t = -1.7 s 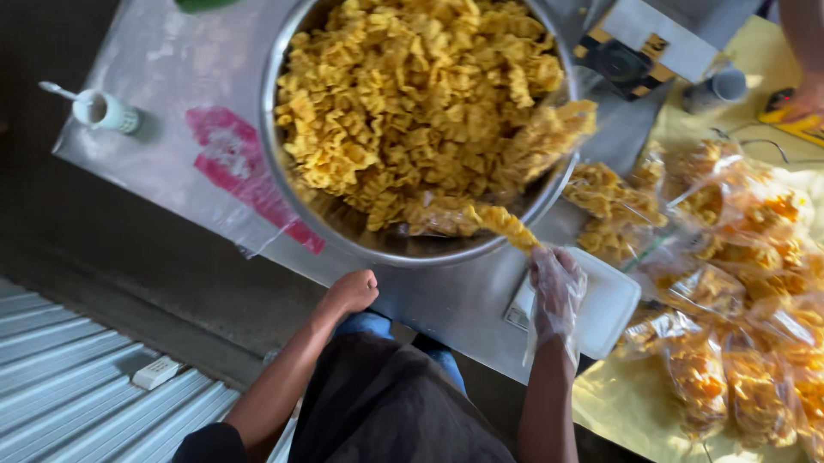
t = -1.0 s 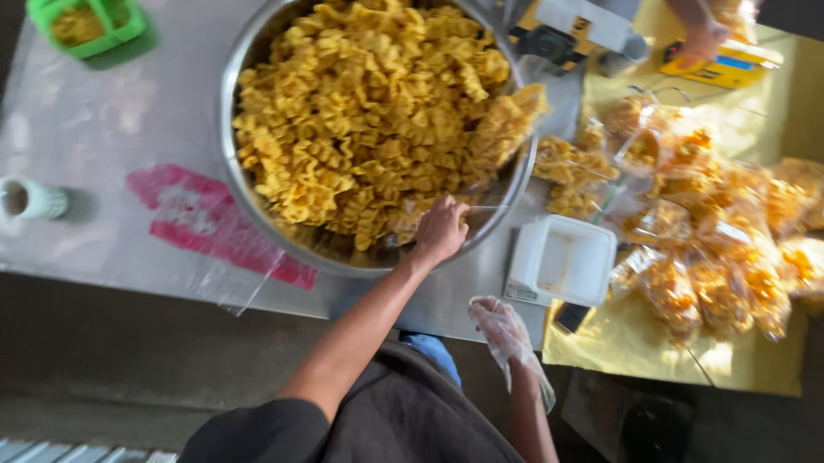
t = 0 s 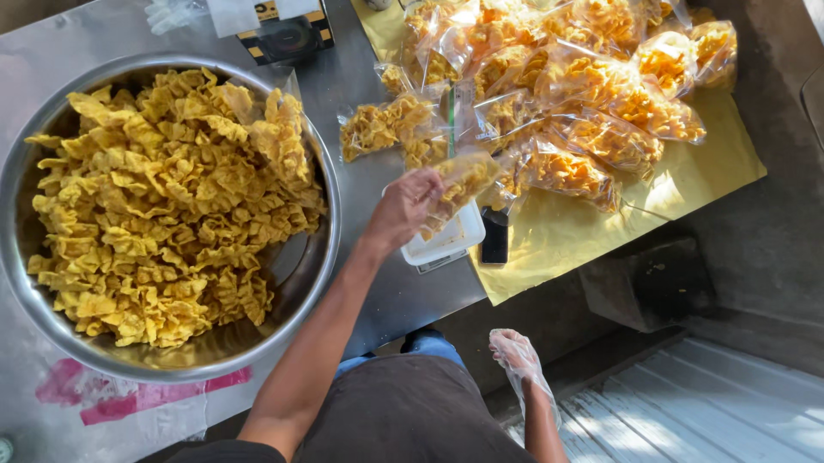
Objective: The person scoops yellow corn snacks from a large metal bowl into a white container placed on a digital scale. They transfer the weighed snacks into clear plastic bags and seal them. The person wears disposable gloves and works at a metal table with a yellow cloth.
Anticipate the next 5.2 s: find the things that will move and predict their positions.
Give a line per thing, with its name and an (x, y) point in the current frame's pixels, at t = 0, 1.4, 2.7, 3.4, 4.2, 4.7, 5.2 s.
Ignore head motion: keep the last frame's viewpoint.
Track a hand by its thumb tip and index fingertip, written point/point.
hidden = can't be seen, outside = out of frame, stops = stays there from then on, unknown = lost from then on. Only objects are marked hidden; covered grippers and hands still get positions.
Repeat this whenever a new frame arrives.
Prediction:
left hand: (443, 192)/(441, 193) (395, 226)/(388, 229) (423, 193)/(421, 193) (456, 210)/(433, 187) (449, 221)/(441, 190) stops
right hand: (495, 339)/(494, 338) (492, 309)/(491, 307) (526, 286)/(528, 294) (492, 162)/(488, 152) (474, 184)/(470, 167) (479, 178)/(488, 170) (473, 167)/(484, 164)

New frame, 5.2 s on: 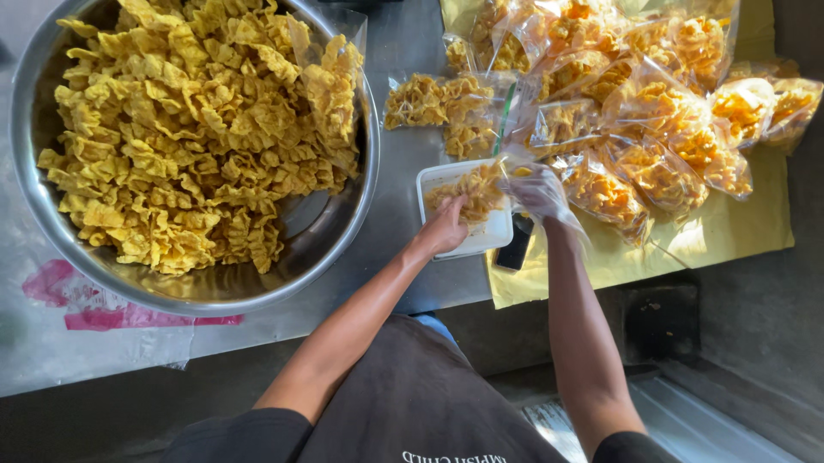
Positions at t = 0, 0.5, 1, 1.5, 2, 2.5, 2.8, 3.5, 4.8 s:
clear bag of yellow snacks: (474, 193) (457, 205) (457, 205) (457, 205) (454, 208) (454, 73) (444, 57) (400, 54) (400, 54)
clear bag of yellow snacks: (332, 85) (332, 85) (332, 85) (332, 85) (332, 85) (332, 85) (332, 85) (345, 105) (471, 230)
left hand: (461, 225)/(462, 195) (433, 258)/(436, 255) (412, 238)/(414, 236) (440, 229)/(441, 224) (503, 221)/(506, 213) (468, 30)/(465, 30) (444, 37)/(443, 32) (333, 93)/(330, 96) (507, 232)/(502, 230)
right hand: (502, 181)/(512, 179) (460, 180)/(468, 144) (550, 184)/(550, 171) (576, 209)/(576, 200) (581, 223)/(580, 216) (584, 265)/(580, 258) (550, 272)/(548, 266) (523, 273)/(523, 265) (520, 298)/(520, 290)

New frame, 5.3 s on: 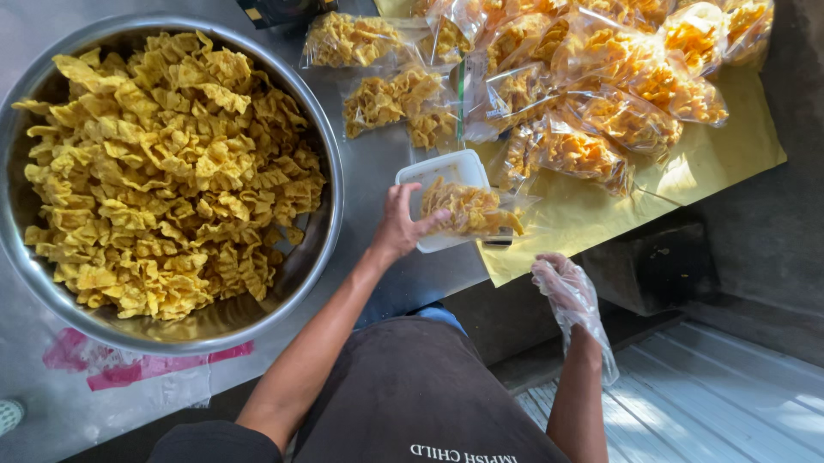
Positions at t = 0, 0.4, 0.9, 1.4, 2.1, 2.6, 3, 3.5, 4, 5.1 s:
white plastic container: (443, 198) (448, 202) (448, 202) (448, 202) (459, 194) (465, 184) stops
handful of yellow snacks: hidden hidden hidden hidden (523, 214) (599, 219) (558, 212) (456, 187) hidden hidden
left hand: (445, 217)/(416, 190) (391, 207)/(373, 195) (386, 214)/(374, 205) (416, 240)/(395, 225) (422, 225)/(414, 219) (375, 253)/(377, 256) (368, 260)/(371, 261) (345, 282)/(349, 284) (362, 272)/(365, 274) (420, 217)/(417, 215)
right hand: (535, 265)/(535, 259) (567, 249)/(575, 238) (565, 232)/(561, 218) (498, 236)/(498, 204) (518, 228)/(534, 213) (606, 239)/(616, 213) (569, 233)/(578, 199) (453, 210)/(461, 180) (564, 218)/(559, 211) (505, 205)/(513, 199)

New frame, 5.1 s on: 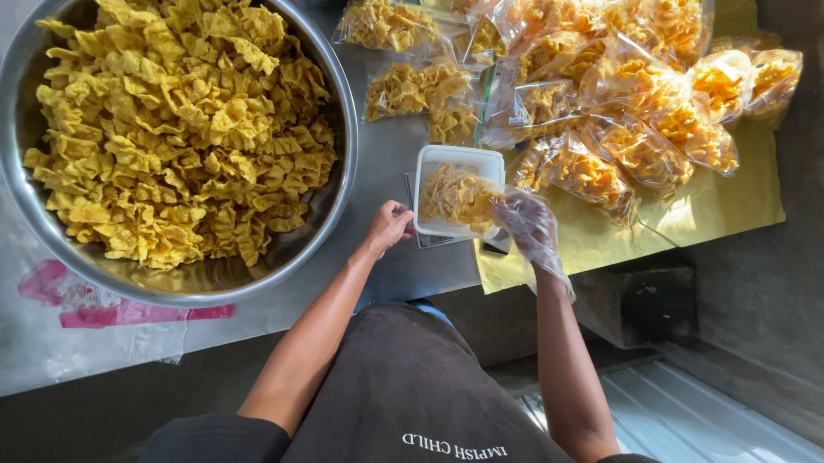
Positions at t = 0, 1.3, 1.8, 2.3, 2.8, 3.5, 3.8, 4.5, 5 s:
clear bag of yellow snacks: (461, 198) (491, 189) stops
clear plastic bag: hidden hidden hidden hidden hidden hidden (180, 335) (66, 318) outside
pink plastic packet: (113, 300) (113, 300) (113, 300) (113, 300) (113, 300) (113, 300) (113, 300) (108, 324) (97, 323)
left hand: (411, 213)/(407, 211) (250, 324)/(256, 323) (235, 317)/(215, 296) (221, 326)/(202, 325) (153, 370)/(159, 371) (225, 308)/(188, 305) (190, 308)/(181, 313) (47, 323)/(59, 324) outside
right hand: (496, 210)/(504, 205) (248, 242)/(267, 208) (258, 283)/(277, 276) (266, 283)/(278, 278) (269, 277)/(294, 279) (263, 277)/(279, 272) (270, 280)/(276, 274) (271, 281)/(288, 284) (270, 276)/(286, 275)

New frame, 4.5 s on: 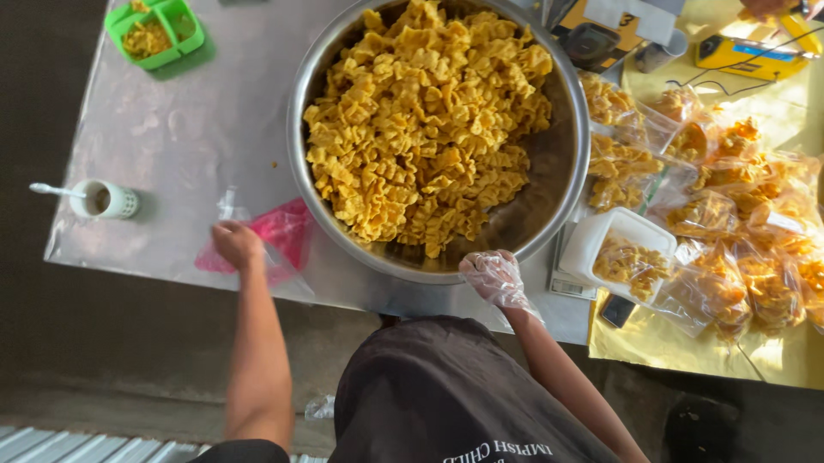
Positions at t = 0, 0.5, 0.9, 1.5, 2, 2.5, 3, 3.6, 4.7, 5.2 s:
clear plastic bag: (237, 219) (272, 155) (342, 186) (398, 125) (405, 131) (409, 154) (411, 182) (468, 174) (444, 181) (476, 178)
left hand: (224, 216)/(227, 221) (274, 152)/(270, 176) (337, 164)/(333, 173) (406, 115)/(407, 127) (369, 116)/(354, 116) (396, 137)/(393, 126) (455, 162)/(469, 149) (452, 179)/(452, 129) (432, 208)/(417, 155) (467, 204)/(447, 155)
right hand: (466, 265)/(471, 273) (467, 260)/(467, 265) (472, 135)/(501, 108) (525, 167)/(529, 172) (497, 143)/(471, 143) (543, 130)/(510, 127) (582, 143)/(539, 131) (505, 141)/(505, 105) (495, 156)/(471, 150) (599, 124)/(553, 89)

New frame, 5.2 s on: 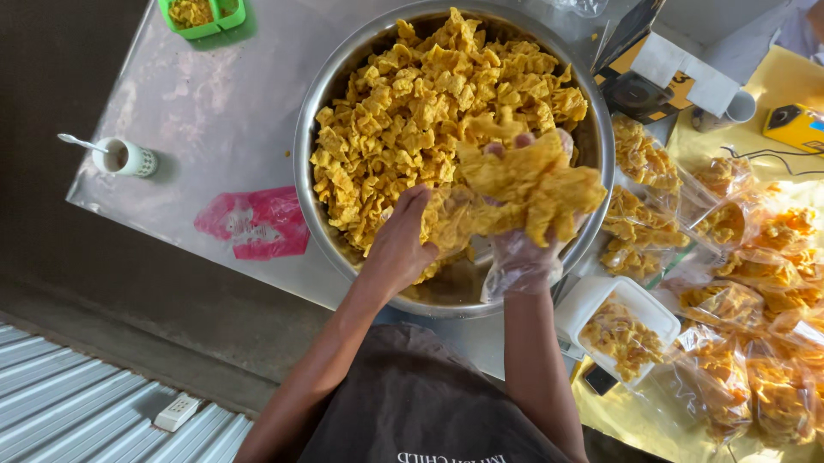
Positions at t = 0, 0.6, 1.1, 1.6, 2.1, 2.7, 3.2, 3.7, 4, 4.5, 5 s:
clear plastic bag: (448, 221) (442, 216) (419, 231) (430, 236) (443, 237) (440, 236) (424, 242) (424, 239) (431, 243) (438, 247) (447, 239)
left hand: (431, 247)/(423, 191) (436, 246)/(422, 188) (400, 264)/(396, 204) (411, 274)/(405, 215) (432, 267)/(418, 209) (437, 260)/(415, 204) (412, 268)/(397, 216) (396, 261)/(400, 218) (413, 266)/(412, 218) (421, 268)/(414, 218) (412, 260)/(424, 209)
right hand: (572, 208)/(542, 150) (470, 223)/(490, 173) (515, 203)/(490, 200) (490, 190)/(463, 182) (546, 192)/(515, 170) (502, 213)/(496, 176) (504, 222)/(474, 218) (490, 200)/(466, 194) (566, 184)/(541, 163) (556, 227)/(543, 208) (494, 238)/(498, 221)

